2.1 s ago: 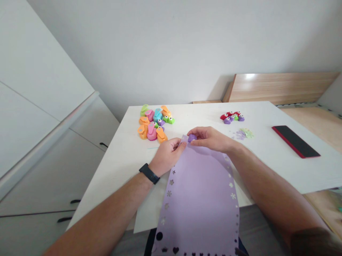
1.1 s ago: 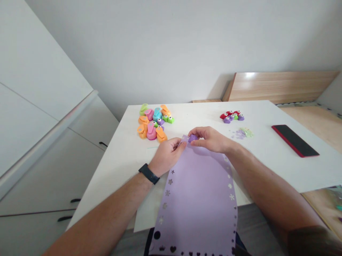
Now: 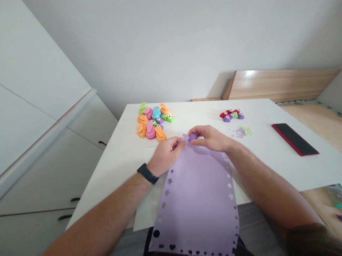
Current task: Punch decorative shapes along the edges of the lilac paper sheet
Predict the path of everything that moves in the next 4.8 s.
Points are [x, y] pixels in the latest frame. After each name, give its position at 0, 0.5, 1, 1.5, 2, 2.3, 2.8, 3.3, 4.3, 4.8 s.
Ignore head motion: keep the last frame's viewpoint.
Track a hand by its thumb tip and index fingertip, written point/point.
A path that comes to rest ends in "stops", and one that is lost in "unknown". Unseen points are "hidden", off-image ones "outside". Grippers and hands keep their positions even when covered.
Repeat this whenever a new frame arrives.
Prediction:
small purple craft punch: [192, 137] [193, 137] [193, 137] [193, 138] [191, 141] [190, 142] stops
left hand: [187, 142]/[186, 148] [188, 142]/[187, 147] [188, 143]/[187, 147] [191, 144]/[189, 145] [196, 147]/[188, 145] stops
right hand: [191, 144]/[188, 139] [191, 144]/[189, 139] [191, 144]/[189, 139] [191, 145]/[189, 141] [193, 146]/[188, 143] [192, 147]/[187, 144] [192, 147]/[187, 144] [194, 147]/[187, 144] [191, 149]/[185, 145] [192, 149]/[185, 146]

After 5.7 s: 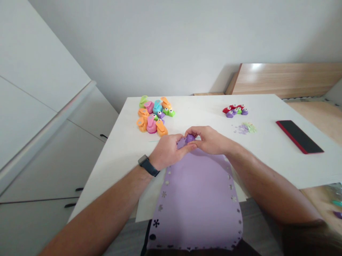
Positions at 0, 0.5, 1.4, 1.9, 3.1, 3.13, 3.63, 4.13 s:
small purple craft punch: [190, 139] [190, 138] [189, 138] [190, 136] [198, 124] [198, 124] [198, 123] [191, 131]
left hand: [197, 146]/[185, 146] [196, 146]/[185, 148] [195, 146]/[182, 148] [194, 148]/[185, 142] [188, 140]/[181, 147] [188, 140]/[181, 147] [188, 139]/[185, 133] [189, 139]/[188, 136]
right hand: [193, 144]/[186, 140] [193, 144]/[186, 140] [192, 143]/[185, 139] [190, 142]/[185, 136] [199, 114]/[194, 126] [199, 113]/[194, 126] [200, 111]/[194, 127] [191, 119]/[188, 138]

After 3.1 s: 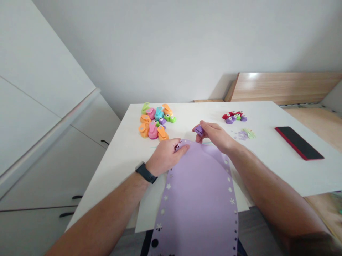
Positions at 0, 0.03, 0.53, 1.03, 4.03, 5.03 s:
small purple craft punch: [198, 130] [198, 130] [199, 129] [192, 136] [206, 122] [218, 123]
left hand: [189, 146]/[182, 153] [189, 146]/[182, 153] [189, 145]/[187, 139] [190, 145]/[189, 142] [224, 119]/[215, 119] [181, 148]/[179, 139]
right hand: [199, 120]/[194, 132] [200, 119]/[195, 132] [201, 118]/[195, 133] [192, 125]/[189, 144] [205, 115]/[200, 125] [218, 117]/[220, 126]

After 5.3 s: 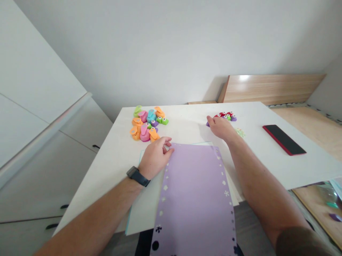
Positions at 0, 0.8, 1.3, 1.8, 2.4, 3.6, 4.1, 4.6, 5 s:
right hand: [208, 118]/[210, 127] [211, 112]/[207, 123] [214, 116]/[214, 121] [219, 116]/[217, 113] [224, 118]/[224, 114] [227, 122]/[226, 115] [219, 113]/[216, 116] [218, 124]/[218, 120] [219, 114]/[216, 119]

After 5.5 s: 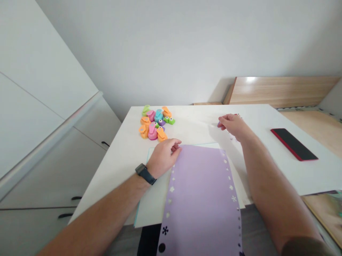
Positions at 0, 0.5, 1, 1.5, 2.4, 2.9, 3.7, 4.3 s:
lilac paper sheet: [202, 200] [201, 198] [199, 195] [201, 193] [199, 198] [201, 194] [204, 190] [203, 190]
small green craft punch: [172, 121] [172, 121] [172, 121] [172, 121] [172, 121] [186, 130] [189, 141] [189, 141]
left hand: [180, 149]/[182, 145] [181, 147]/[181, 149] [181, 144]/[180, 146] [181, 146]/[175, 153] [179, 147]/[174, 153] [180, 146]/[175, 153] [182, 146]/[179, 152] [183, 147]/[179, 152]
right hand: [219, 119]/[219, 124] [208, 123]/[208, 124] [200, 145]/[200, 148] [195, 142]/[194, 144] [169, 121]/[172, 120] [187, 133]/[188, 127] [190, 149]/[187, 139] [189, 147]/[185, 139]

